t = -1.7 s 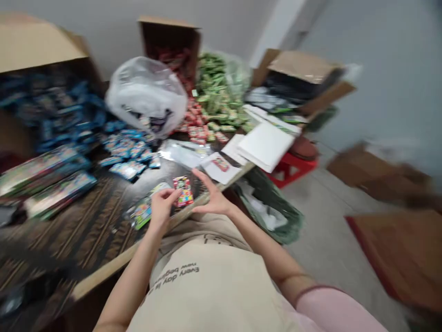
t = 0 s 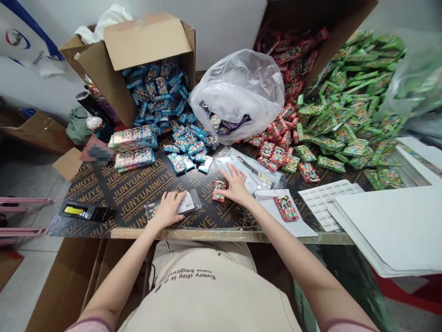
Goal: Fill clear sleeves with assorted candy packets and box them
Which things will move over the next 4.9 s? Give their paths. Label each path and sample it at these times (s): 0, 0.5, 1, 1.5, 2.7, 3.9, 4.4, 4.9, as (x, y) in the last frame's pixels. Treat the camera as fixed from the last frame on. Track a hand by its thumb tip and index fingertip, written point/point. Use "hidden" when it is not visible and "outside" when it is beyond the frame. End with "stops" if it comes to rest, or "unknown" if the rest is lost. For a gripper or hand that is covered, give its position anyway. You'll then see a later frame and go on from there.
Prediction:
red candy packet: (220, 191) (220, 191) (220, 191) hidden hidden (214, 194) (203, 195) hidden
clear sleeve with printed card: (174, 206) (174, 206) (174, 206) (174, 206) (172, 203) (178, 204) (177, 201) (188, 204)
purple candy packet: hidden (206, 142) (199, 182) (206, 191) (201, 197) hidden hidden hidden
left hand: (182, 214)/(187, 191) (183, 214)/(188, 191) (200, 185)/(198, 186) (202, 191)/(205, 194) (186, 212)/(180, 180) (190, 213)/(187, 181) (192, 209)/(187, 177) (209, 201)/(209, 178)
right hand: (215, 188)/(218, 170) (209, 146)/(206, 140) (205, 178)/(200, 168) (204, 193)/(203, 177) (201, 211)/(200, 184) (215, 205)/(211, 182) (206, 206)/(214, 177) (265, 158)/(267, 152)

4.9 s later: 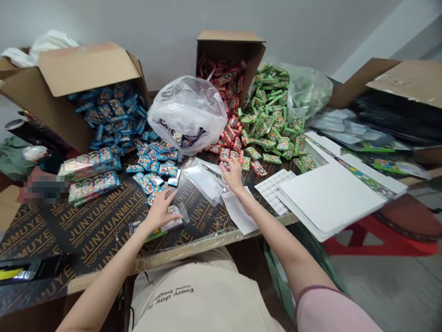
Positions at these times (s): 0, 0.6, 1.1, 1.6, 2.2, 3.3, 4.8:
white plastic bag of purple candy: (187, 114) (190, 102) (188, 108) (191, 100) (185, 100) (177, 107) (177, 107)
green candy packet: hidden hidden hidden hidden hidden (246, 162) (179, 230)
left hand: (180, 214)/(177, 191) (182, 120)/(184, 101) (183, 112)/(178, 92) (176, 86)/(183, 94) (169, 118)/(167, 119) (160, 206)/(160, 200) (177, 225)/(170, 218)
right hand: (221, 163)/(222, 158) (190, 111)/(194, 97) (189, 95)/(190, 100) (189, 148)/(182, 136) (196, 142)/(193, 141) (246, 170)/(244, 153) (181, 246)/(177, 212)

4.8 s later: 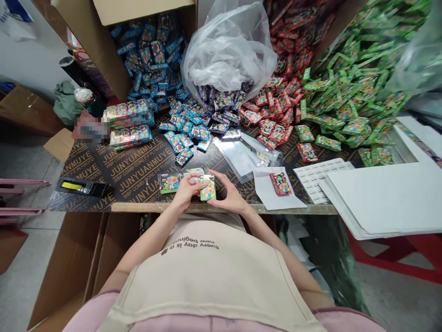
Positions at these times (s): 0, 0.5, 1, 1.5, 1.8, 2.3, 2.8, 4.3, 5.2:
clear sleeve with printed card: (178, 182) (185, 181) (193, 174) (207, 181) (207, 180) (207, 179) (209, 181) (208, 180) (202, 175)
green candy packet: (208, 188) (214, 175) (214, 170) hidden hidden hidden hidden hidden hidden
left hand: (208, 182)/(200, 177) (191, 192)/(191, 163) (196, 187)/(193, 154) (195, 164)/(200, 168) (200, 156)/(198, 156) (206, 157)/(203, 155) (207, 162)/(209, 164) (206, 164)/(209, 166) (193, 152)/(192, 149)
right hand: (209, 202)/(210, 172) (211, 186)/(215, 164) (214, 183)/(211, 152) (213, 154)/(215, 151) (217, 152)/(219, 147) (215, 155)/(215, 155) (216, 161)/(214, 163) (219, 155)/(224, 157) (216, 149)/(216, 143)

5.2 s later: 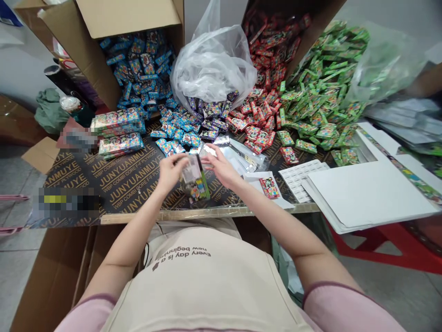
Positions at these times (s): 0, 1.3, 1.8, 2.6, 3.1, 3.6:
clear sleeve with printed card: (195, 180) (202, 188) (201, 189) (201, 190) stops
left hand: (186, 158)/(185, 155) (202, 168)/(198, 168) (201, 178)/(201, 177) (205, 177)/(205, 179) (200, 178)/(198, 180) (202, 177)/(196, 179)
right hand: (207, 154)/(207, 148) (209, 165)/(209, 167) (211, 182)/(205, 175) (273, 174)/(273, 177) (205, 169)/(211, 170) (195, 176)/(204, 173)

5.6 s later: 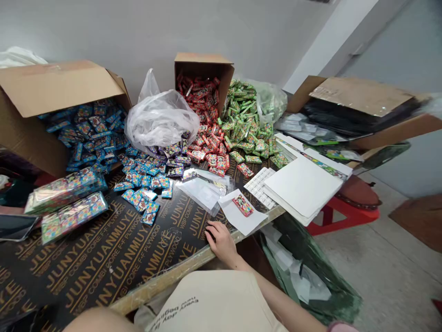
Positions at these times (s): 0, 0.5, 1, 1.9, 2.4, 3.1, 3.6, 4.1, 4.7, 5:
clear sleeve with printed card: hidden hidden hidden hidden hidden (197, 192) (195, 204) (174, 221) (170, 246) (167, 250)
right hand: (208, 232)/(205, 230) (207, 232)/(205, 231) (205, 233)/(203, 230) (217, 228)/(211, 227) (231, 201)/(229, 198) (197, 208)/(207, 190) (198, 204)/(202, 202) (167, 247)/(176, 251) (171, 224)/(177, 214) (177, 241)/(167, 225)

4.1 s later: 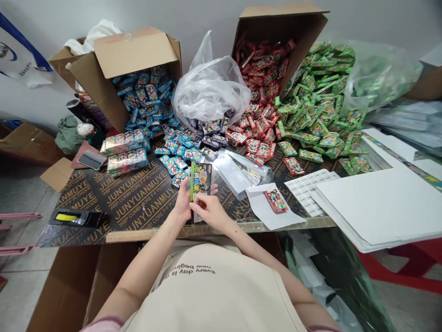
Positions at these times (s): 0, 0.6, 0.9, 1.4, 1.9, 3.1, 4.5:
clear sleeve with printed card: (200, 186) (193, 203) (190, 205) (191, 194) (198, 193) (198, 201) (194, 196)
left hand: (193, 176)/(211, 178) (197, 198)/(208, 195) (198, 203)/(204, 196) (192, 187)/(193, 193) (199, 186)/(195, 195) (203, 198)/(211, 194) (188, 184)/(182, 196)
right hand: (191, 204)/(197, 210) (198, 186)/(205, 181) (200, 201)/(194, 187) (202, 179)/(202, 168) (207, 177)/(206, 173) (207, 188)/(210, 183) (193, 190)/(193, 186)

